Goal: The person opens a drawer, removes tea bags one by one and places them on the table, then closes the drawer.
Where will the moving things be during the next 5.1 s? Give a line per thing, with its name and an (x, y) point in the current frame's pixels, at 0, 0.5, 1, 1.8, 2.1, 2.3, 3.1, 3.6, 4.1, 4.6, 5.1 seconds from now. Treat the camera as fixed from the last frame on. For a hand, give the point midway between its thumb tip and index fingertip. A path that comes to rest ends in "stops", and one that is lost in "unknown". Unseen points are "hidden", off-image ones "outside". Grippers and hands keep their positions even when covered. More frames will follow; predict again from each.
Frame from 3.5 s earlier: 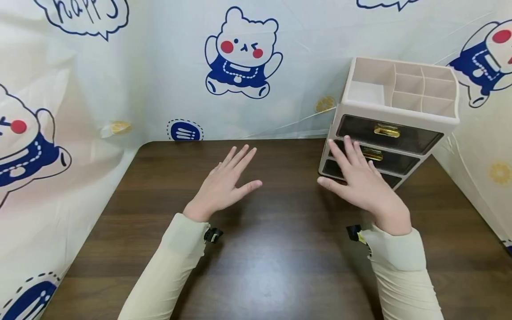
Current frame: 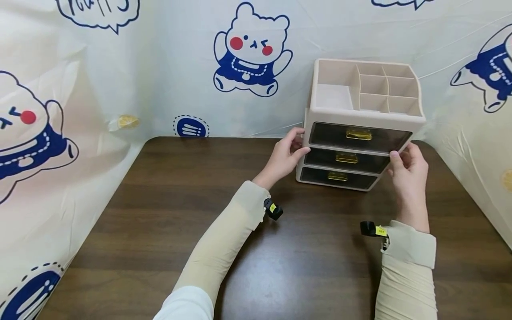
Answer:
beige three-drawer organizer: (362, 119) (332, 119) (300, 116) (286, 112) (279, 108) stops
smoky transparent drawer with gold handle: (359, 137) (331, 136) (301, 132) (287, 129) (287, 128) (287, 128) (285, 129) (285, 140) (288, 153) (289, 161) (290, 165)
left hand: (301, 140) (277, 141) (250, 140) (237, 134) (224, 121) (226, 115) (234, 123) stops
right hand: (386, 146) (360, 143) (330, 137) (319, 129) (324, 119) (302, 123) (287, 127) (290, 139) (291, 155) (290, 165) (292, 169)

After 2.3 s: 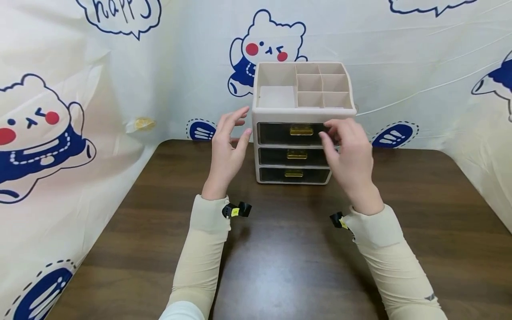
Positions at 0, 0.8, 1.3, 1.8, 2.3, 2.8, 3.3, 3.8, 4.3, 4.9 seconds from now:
smoky transparent drawer with gold handle: (302, 133) (299, 135) (300, 146) (303, 159) (304, 167) (305, 171) stops
left hand: (241, 119) (248, 127) (250, 128) stops
right hand: (317, 128) (302, 132) (305, 144) (306, 161) (306, 170) (307, 175) (307, 178) (327, 124) (293, 110) (278, 144)

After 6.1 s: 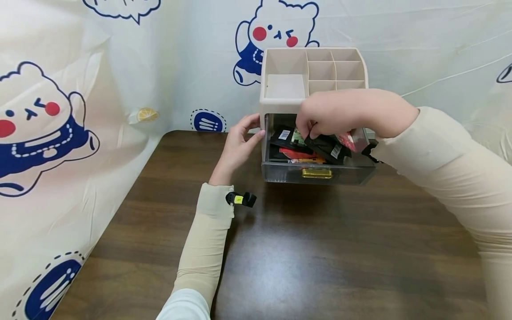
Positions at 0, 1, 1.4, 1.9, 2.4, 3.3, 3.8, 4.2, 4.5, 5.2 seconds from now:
black tea bag with barcode: (326, 148) (314, 114) (337, 94) (386, 81) (409, 104) (387, 180) stops
red and black tea bag: (346, 140) (346, 140) (346, 140) (346, 140) (346, 140) (346, 140) (346, 140) (346, 140) (346, 140) (335, 142)
right hand: (303, 138) (302, 89) (336, 67) (394, 62) (419, 91) (390, 168) (397, 125) (355, 105) (326, 112) (307, 129)

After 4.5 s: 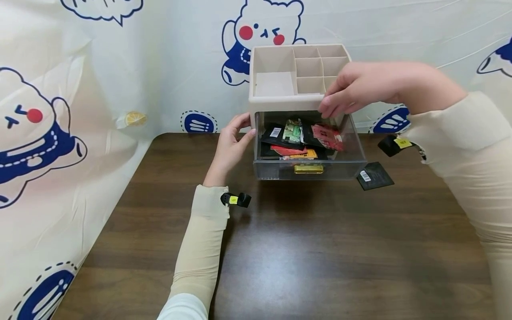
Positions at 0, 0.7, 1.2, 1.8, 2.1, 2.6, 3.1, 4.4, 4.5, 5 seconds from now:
red and black tea bag: (325, 137) (325, 138) (328, 147) (327, 147) (328, 147) (328, 143) (329, 132) (397, 137) (397, 139) (390, 166)
right hand: (314, 109) (296, 127) (300, 135) (304, 136) (302, 134) (298, 127) (306, 109) (387, 122) (387, 125) (385, 154)

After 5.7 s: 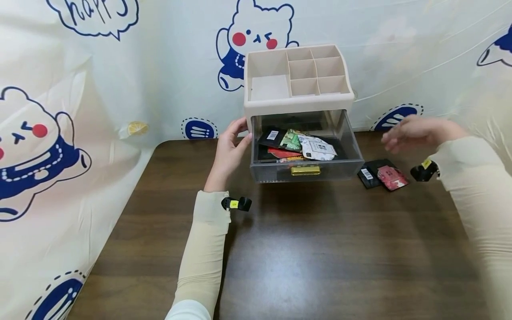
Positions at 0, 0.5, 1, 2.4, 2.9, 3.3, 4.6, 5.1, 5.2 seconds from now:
white and black tea bag: (319, 148) (319, 148) (319, 148) (323, 147) (321, 144) (321, 138) (403, 100) (406, 137) (405, 145)
right hand: (379, 141) (363, 98) (320, 95) (296, 138) (296, 131) (298, 123) (400, 82) (404, 125) (404, 134)

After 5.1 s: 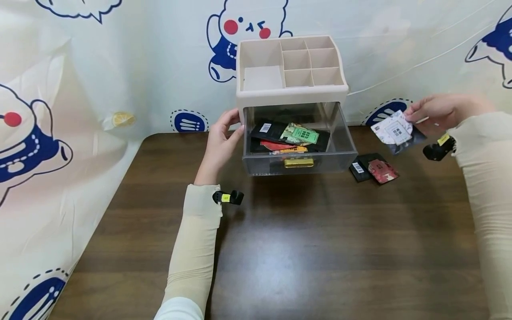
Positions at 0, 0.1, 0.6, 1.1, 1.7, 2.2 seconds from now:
white and black tea bag: (398, 132) (397, 140) (388, 162) stops
right hand: (396, 121) (395, 129) (390, 155) (389, 146) (350, 88) unknown

